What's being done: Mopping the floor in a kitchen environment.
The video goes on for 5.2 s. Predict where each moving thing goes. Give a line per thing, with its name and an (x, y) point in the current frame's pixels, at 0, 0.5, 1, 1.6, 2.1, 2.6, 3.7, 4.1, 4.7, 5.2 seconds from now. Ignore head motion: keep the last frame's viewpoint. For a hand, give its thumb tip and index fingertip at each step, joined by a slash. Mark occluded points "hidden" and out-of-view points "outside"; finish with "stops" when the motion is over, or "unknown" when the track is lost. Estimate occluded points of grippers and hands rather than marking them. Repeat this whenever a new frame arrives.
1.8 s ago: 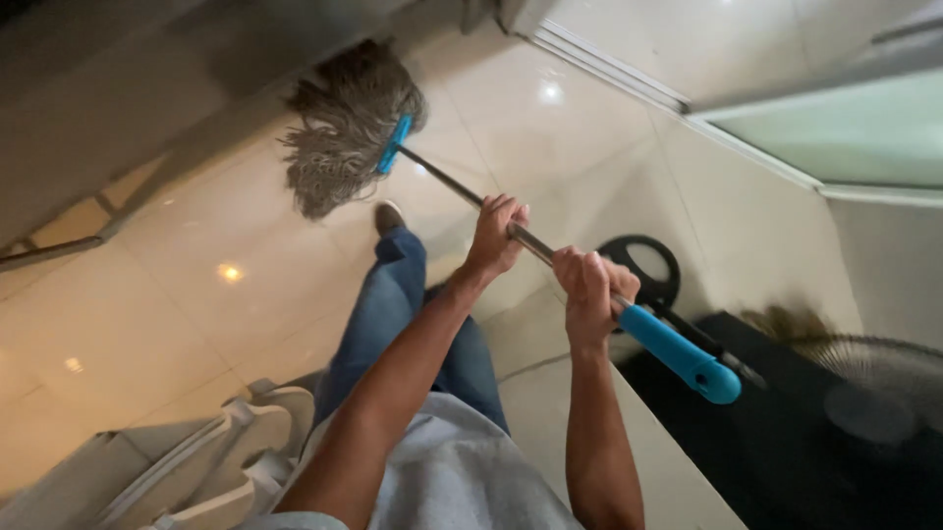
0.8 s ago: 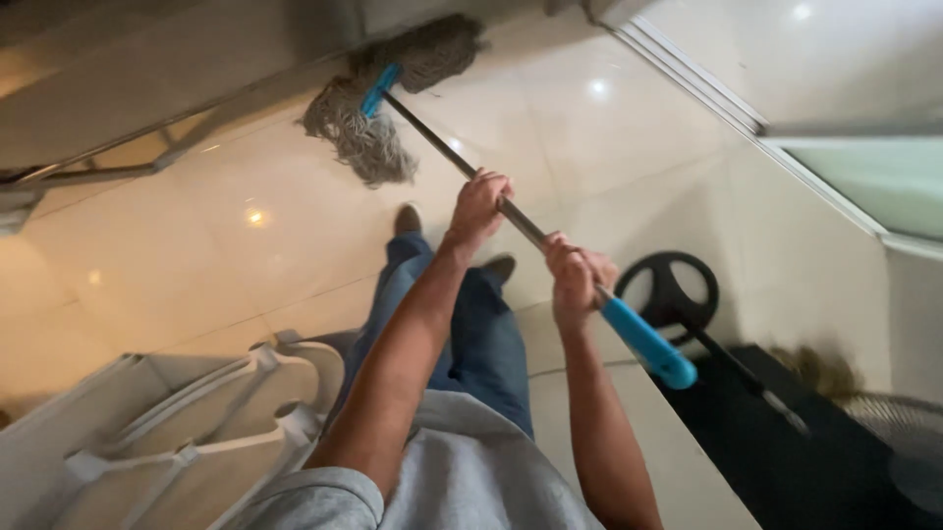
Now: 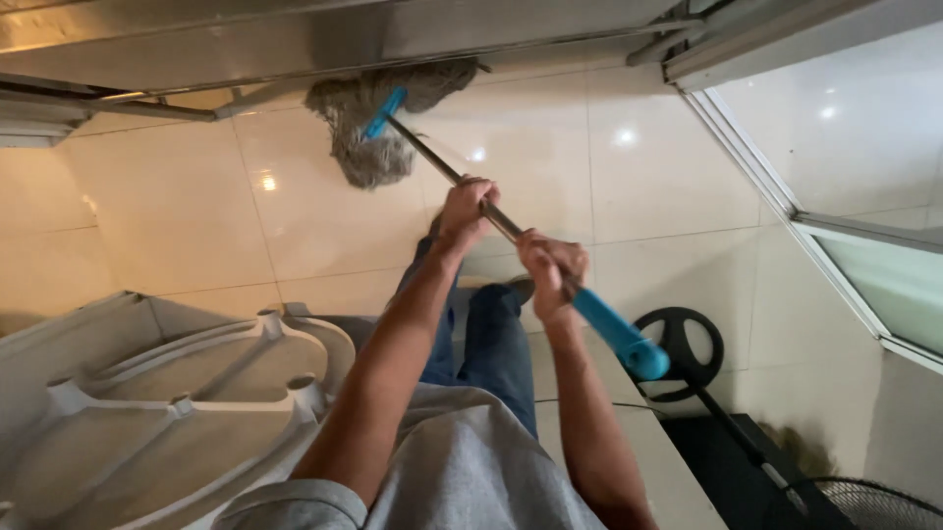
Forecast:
string mop with blue grip: (441, 165) (570, 229) (544, 224) (308, 167) (287, 174) (470, 228) (410, 193) (299, 165) (242, 130) (336, 171)
left hand: (498, 190)/(490, 200) (615, 247)/(603, 258) (603, 259)/(598, 261) (397, 195)/(398, 197) (381, 192)/(367, 191) (550, 251)/(532, 255) (476, 216)/(469, 222) (381, 189)/(376, 196) (335, 155)/(332, 153) (439, 182)/(435, 195)
right hand: (536, 249)/(540, 269) (699, 331)/(691, 364) (708, 344)/(693, 366) (402, 233)/(419, 259) (376, 239)/(389, 264) (638, 364)/(620, 384) (520, 270)/(516, 291) (375, 222)/(379, 246) (305, 183)/(309, 205) (483, 239)/(478, 273)

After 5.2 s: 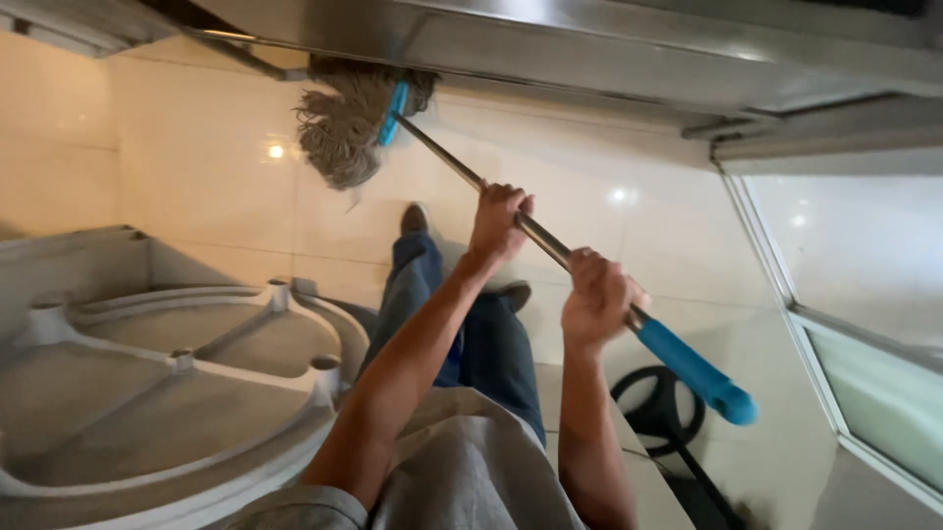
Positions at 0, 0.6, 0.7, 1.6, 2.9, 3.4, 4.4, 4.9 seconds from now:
string mop with blue grip: (457, 166) (615, 258) (614, 251) (367, 116) (559, 197) (580, 238) (726, 278) (907, 261)
left hand: (531, 201)/(523, 211) (660, 298)/(647, 301) (657, 289)/(643, 293) (442, 167)/(432, 163) (632, 198)/(617, 214) (639, 230)/(636, 236) (793, 244)/(793, 243) outside
right hand: (621, 268)/(598, 298) (784, 406)/(757, 423) (775, 398)/(753, 414) (453, 190)/(452, 216) (692, 223)/(686, 261) (705, 265)/(710, 296) (935, 274)/(936, 300) outside

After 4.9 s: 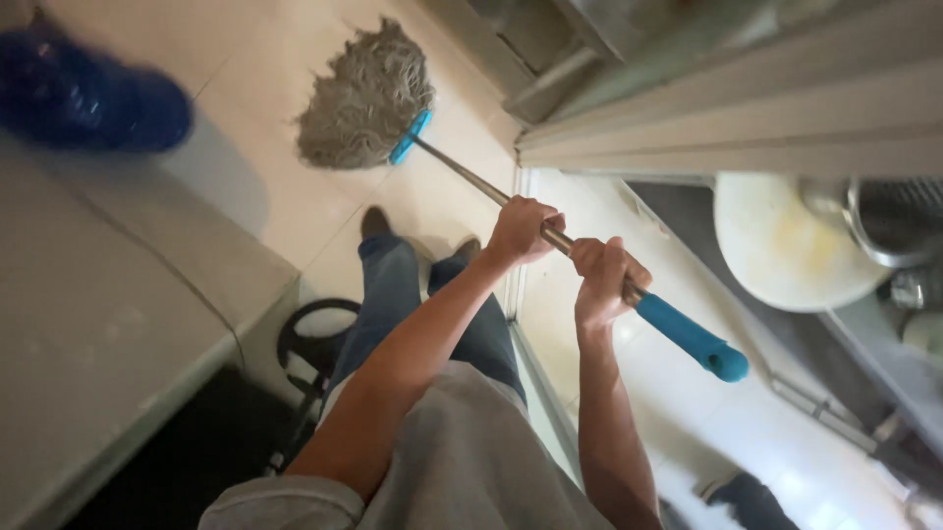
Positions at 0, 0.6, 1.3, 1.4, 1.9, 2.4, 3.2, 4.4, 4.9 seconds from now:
string mop with blue grip: (474, 180) (525, 210) (348, 102) (314, 82) outside outside outside outside outside
left hand: (558, 232)/(554, 235) (592, 272)/(592, 271) (436, 164)/(436, 165) (409, 146)/(410, 147) (273, 63)/(271, 62) outside outside outside outside
right hand: (616, 242)/(604, 281) (670, 307)/(651, 335) (453, 158)/(449, 188) (416, 132)/(413, 165) (225, 5)/(236, 46) outside outside outside outside

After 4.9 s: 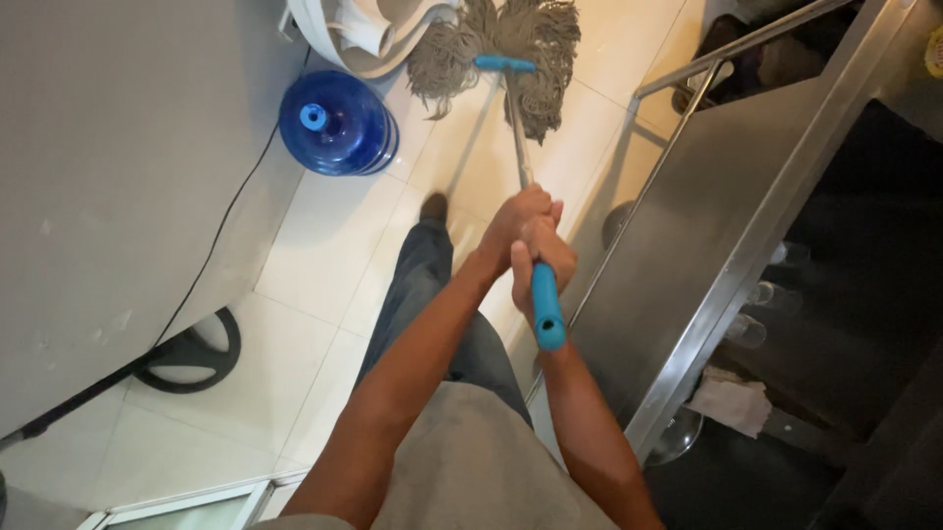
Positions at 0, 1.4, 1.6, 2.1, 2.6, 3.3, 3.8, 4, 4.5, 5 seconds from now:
string mop with blue grip: (523, 159) outside outside (511, 103) (441, 218) (321, 373) (282, 430) (283, 437) (268, 413) (213, 500)
left hand: (558, 211)/(538, 223) outside outside (555, 153)/(536, 167) (507, 248)/(492, 260) (381, 365)/(382, 361) (293, 462)/(296, 465) (283, 485)/(286, 493) (230, 508)/(241, 513) outside
right hand: (517, 242)/(531, 266) outside outside (497, 160)/(510, 188) (441, 288)/(470, 311) (271, 500)/(294, 497) (268, 525)/(233, 516) (316, 452)/(289, 442) (295, 397)/(316, 395) (239, 468)/(259, 461)

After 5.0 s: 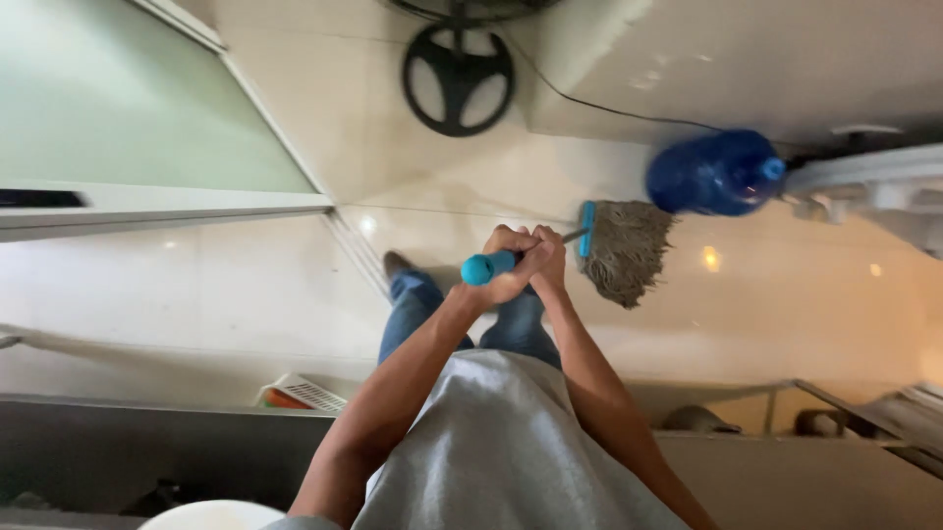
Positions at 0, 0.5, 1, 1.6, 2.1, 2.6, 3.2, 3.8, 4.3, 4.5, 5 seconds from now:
string mop with blue grip: (566, 238) (408, 202) (307, 197) (327, 189) (424, 183) (549, 193) (607, 206) (444, 186) (379, 184) (410, 181) (529, 187)
left hand: (549, 246)/(532, 261) (361, 224)/(355, 243) (227, 212)/(242, 237) (243, 202)/(274, 209) (349, 187)/(359, 213) (523, 209)/(515, 225) (578, 235)/(573, 246) (396, 232)/(382, 252) (306, 220)/(312, 246) (353, 216)/(350, 241) (530, 216)/(504, 238)
right hand: (520, 228)/(534, 243) (391, 213)/(404, 219) (289, 220)/(312, 219) (310, 222)/(324, 219) (395, 203)/(409, 210) (525, 224)/(531, 216) (565, 217)/(572, 225) (417, 214)/(429, 212) (355, 208)/(377, 223) (382, 207)/(404, 218) (493, 208)/(515, 219)

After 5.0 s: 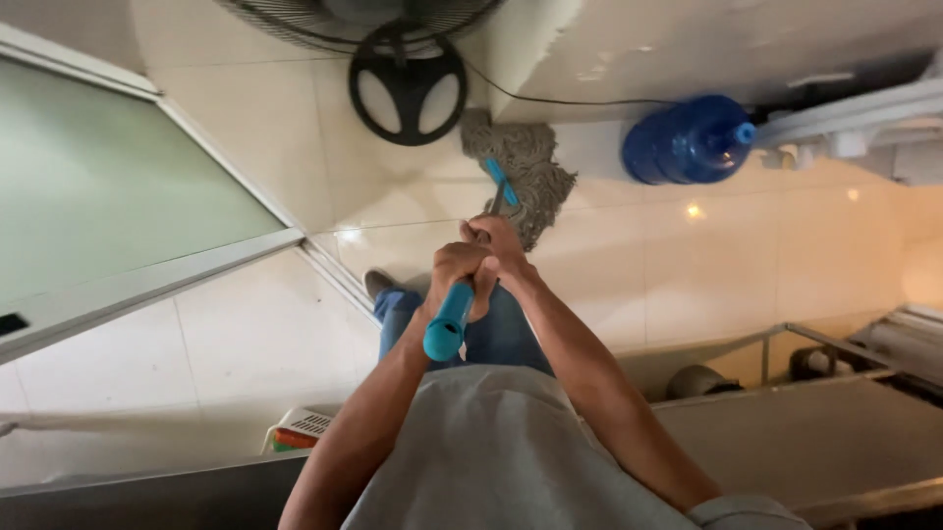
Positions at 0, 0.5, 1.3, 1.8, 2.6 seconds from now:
string mop with blue grip: (494, 213) (521, 216) (529, 247) (573, 268) (656, 298)
left hand: (495, 258)/(475, 280) (520, 263)/(503, 281) (549, 322)/(528, 316) (614, 363)/(585, 347) (769, 403)/(737, 390)
right hand: (464, 232)/(487, 239) (486, 234)/(503, 240) (536, 303)/(513, 268) (586, 313)/(564, 276) (651, 332)/(636, 318)

